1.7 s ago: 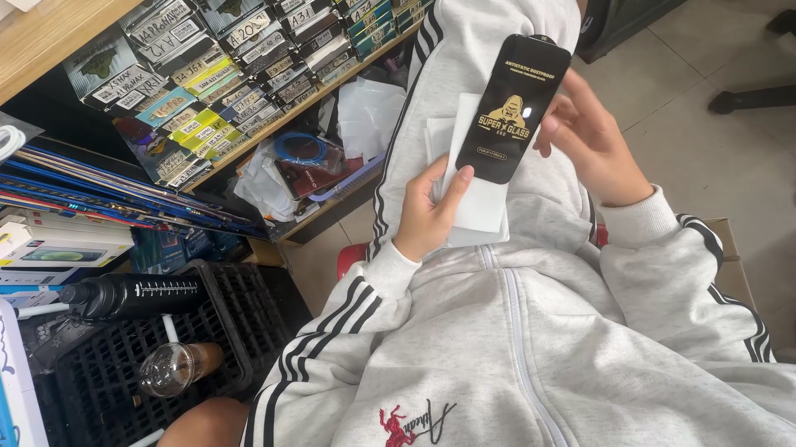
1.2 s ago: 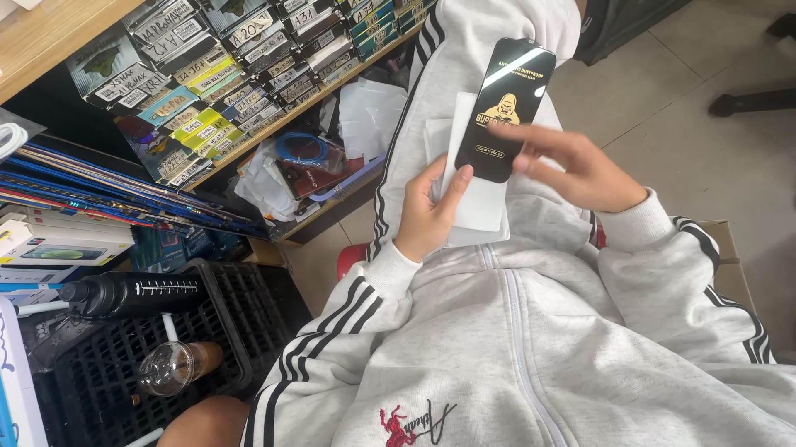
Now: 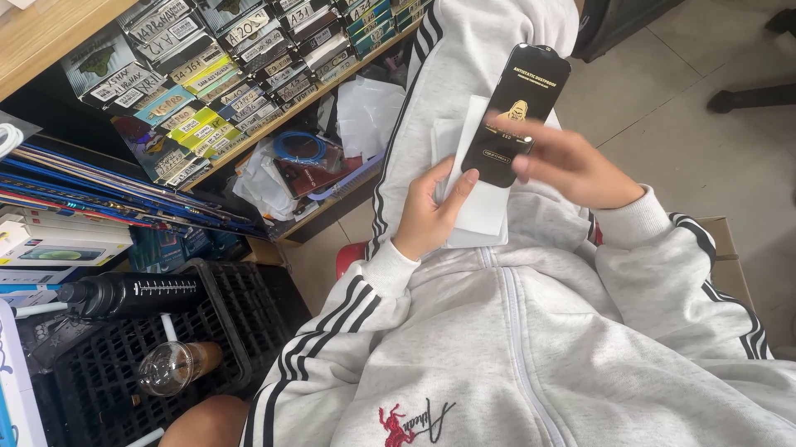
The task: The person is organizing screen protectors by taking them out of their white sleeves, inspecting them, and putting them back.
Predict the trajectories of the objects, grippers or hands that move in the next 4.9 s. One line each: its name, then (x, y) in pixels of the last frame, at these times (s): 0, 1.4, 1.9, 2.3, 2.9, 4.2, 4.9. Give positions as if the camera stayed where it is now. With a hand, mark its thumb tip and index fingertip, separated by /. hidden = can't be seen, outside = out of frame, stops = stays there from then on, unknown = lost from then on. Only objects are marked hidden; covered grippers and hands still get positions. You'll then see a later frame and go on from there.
black screen protector with gold logo: (515, 115) (518, 121) (503, 106) (516, 119) (515, 116) (526, 118) (574, 82)
left hand: (476, 171)/(489, 159) (479, 176)/(487, 181) (466, 167)/(469, 180) (476, 176)/(489, 163) (478, 172)/(488, 159) (485, 175)/(492, 162) (473, 171)/(469, 193)
right hand: (514, 164)/(489, 122) (538, 123)/(544, 57) (513, 198)/(478, 183) (540, 129)/(554, 52) (520, 166)/(493, 124) (530, 116)/(515, 119) (599, 81)/(584, 63)

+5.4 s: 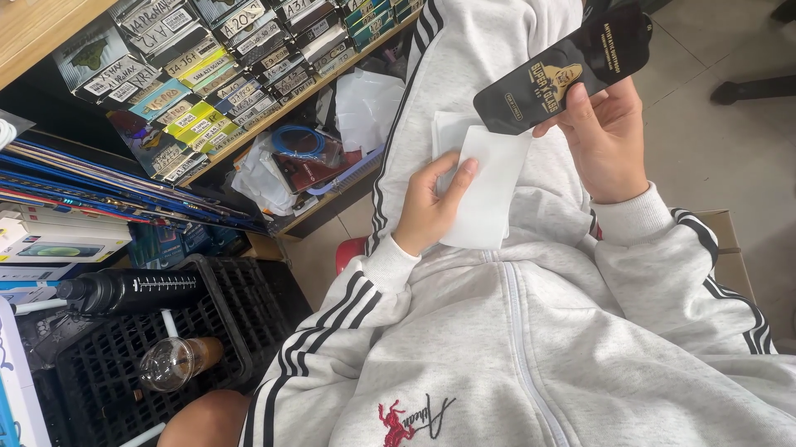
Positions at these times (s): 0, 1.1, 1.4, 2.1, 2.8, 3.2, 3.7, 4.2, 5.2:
black screen protector with gold logo: (563, 72) (507, 135) (484, 173) (496, 172) (718, 226) (662, 286) hidden hidden hidden
white translucent sleeve: (484, 187) (484, 193) (480, 191) (496, 172) (718, 226) (662, 286) (672, 291) hidden hidden
white translucent sleeve: hidden hidden hidden hidden (481, 177) (480, 180) (480, 181) (475, 182) (510, 155)
stack of screen protectors in white sleeves: (455, 164) (457, 165) (453, 165) (458, 168) (477, 177) (478, 180) (478, 181) (474, 183) (465, 179)
left hand: (472, 163)/(465, 188) (474, 166)/(468, 191) (474, 162)/(487, 167) (474, 164)/(487, 160) (492, 173)/(501, 169) (492, 175)/(501, 170) (482, 180)/(500, 171) (474, 189)/(496, 172) (481, 176)/(488, 160)
right hand: (574, 87)/(568, 69) (527, 123)/(530, 69) (513, 151)/(502, 110) (520, 135)/(512, 103) (739, 221)/(761, 216) (670, 293)/(681, 284) (666, 310)/(664, 310) (692, 177)/(699, 161) (536, 102)/(539, 95)

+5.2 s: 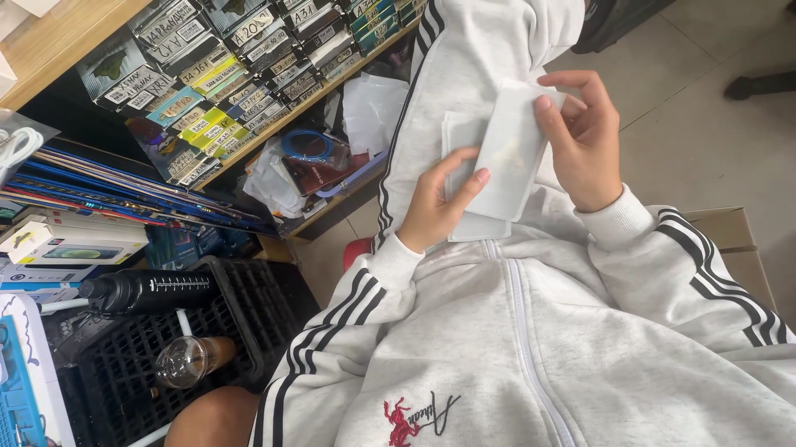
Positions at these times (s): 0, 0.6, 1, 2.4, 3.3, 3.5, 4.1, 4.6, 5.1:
black screen protector with gold logo: (514, 153) (493, 179) (519, 138) (531, 113) (521, 113) (516, 106) (508, 96) (515, 105) (520, 106)
white translucent sleeve: (514, 150) (493, 179) (502, 177) (488, 185) (485, 185) (481, 182) (478, 176) (481, 180) (484, 182)
left hand: (485, 172)/(493, 155) (495, 175)/(498, 167) (498, 183)/(500, 178) (485, 172)/(497, 169) (489, 166)/(492, 180) (479, 159)/(486, 171) (470, 158)/(480, 161) (475, 165)/(484, 152) (476, 166)/(483, 174)
right hand: (539, 97)/(542, 90) (518, 118)/(509, 131) (564, 84)/(553, 99) (553, 92)/(552, 67) (579, 86)/(574, 33) (521, 137)/(484, 109) (533, 133)/(493, 117) (569, 95)/(537, 57) (505, 166)/(457, 157)

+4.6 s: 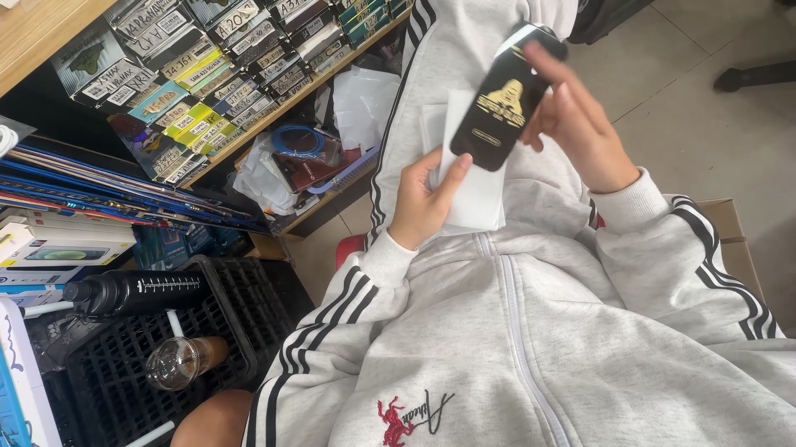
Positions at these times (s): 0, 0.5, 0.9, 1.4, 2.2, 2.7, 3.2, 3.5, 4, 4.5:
left hand: (467, 160)/(477, 147) (469, 161)/(476, 169) (483, 161)/(488, 171) (478, 159)/(487, 168) (475, 155)/(484, 160) (463, 149)/(472, 159) (467, 160)/(478, 150) (469, 159)/(479, 163) (473, 164)/(485, 156) (471, 166)/(479, 170)
right hand: (562, 88)/(530, 49) (498, 161)/(450, 152) (561, 89)/(563, 28) (520, 133)/(486, 108) (561, 96)/(549, 41) (504, 182)/(463, 165) (551, 99)/(548, 38) (523, 137)/(501, 87) (550, 93)/(553, 26) (492, 185)/(454, 155)

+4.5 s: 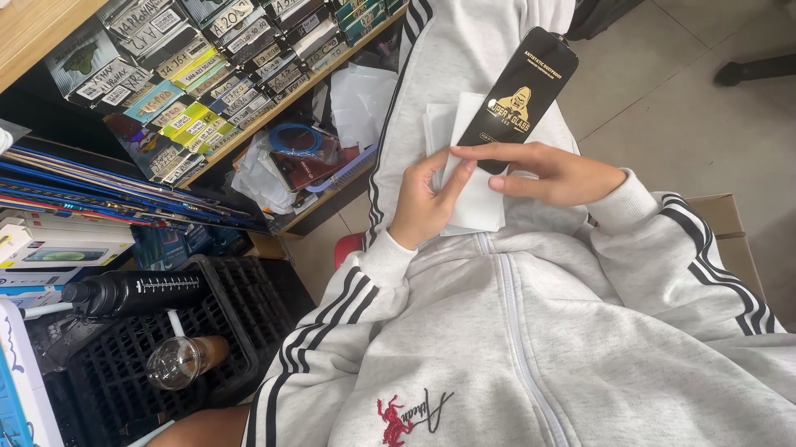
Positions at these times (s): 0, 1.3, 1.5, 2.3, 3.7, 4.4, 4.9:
black screen protector with gold logo: (516, 102) (500, 89) (492, 83) (505, 95) (515, 104) (507, 99) (508, 98)
left hand: (469, 164)/(477, 168) (462, 155)/(473, 148) (455, 153)/(466, 156) (470, 152)/(478, 157) (471, 162)/(484, 158) (468, 159)/(478, 152) (469, 157)/(477, 161)
right hand: (491, 182)/(452, 152) (518, 141)/(487, 103) (503, 188)/(465, 163) (503, 168)/(474, 117) (525, 107)/(540, 30) (527, 107)/(540, 33) (528, 114)/(518, 56)

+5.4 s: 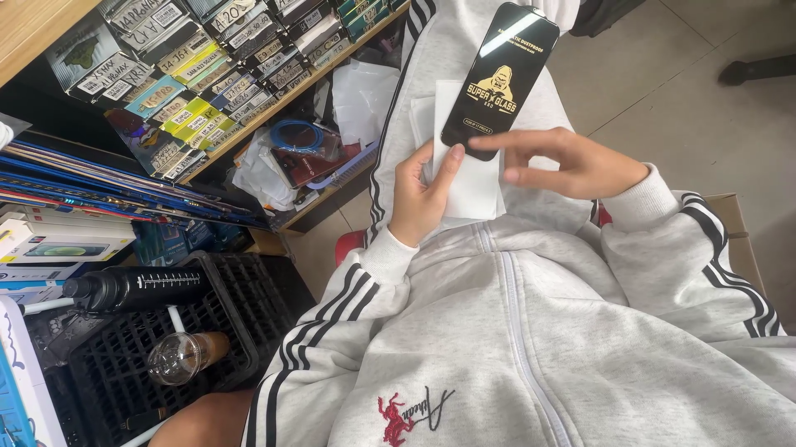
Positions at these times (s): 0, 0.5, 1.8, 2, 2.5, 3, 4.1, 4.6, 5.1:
black screen protector with gold logo: (500, 82) (504, 85) (529, 93) (511, 116) (572, 57) (527, 92) (474, 189) (512, 167) (711, 209)
white translucent sleeve: (469, 168) (471, 171) (483, 176) (475, 193) (481, 187) (483, 192) (474, 190) (512, 167) (711, 209)
stack of screen protectors in white sleeves: (446, 163) (447, 163) (457, 168) (451, 162) (453, 157) (457, 158) (448, 155) (459, 158) (473, 169)
left hand: (464, 144)/(473, 151) (462, 153)/(474, 149) (476, 161)/(489, 149) (462, 150)/(479, 159) (474, 156)/(472, 183) (473, 159)/(488, 172) (461, 149)/(479, 158) (452, 146)/(484, 152) (462, 149)/(489, 163)
right hand: (506, 172)/(470, 143) (537, 116)/(524, 57) (543, 97)/(521, 110) (516, 115)/(505, 132) (585, 65)/(563, 77) (537, 102)/(518, 108) (488, 168)/(475, 122) (539, 140)/(537, 107) (755, 199)/(753, 217)

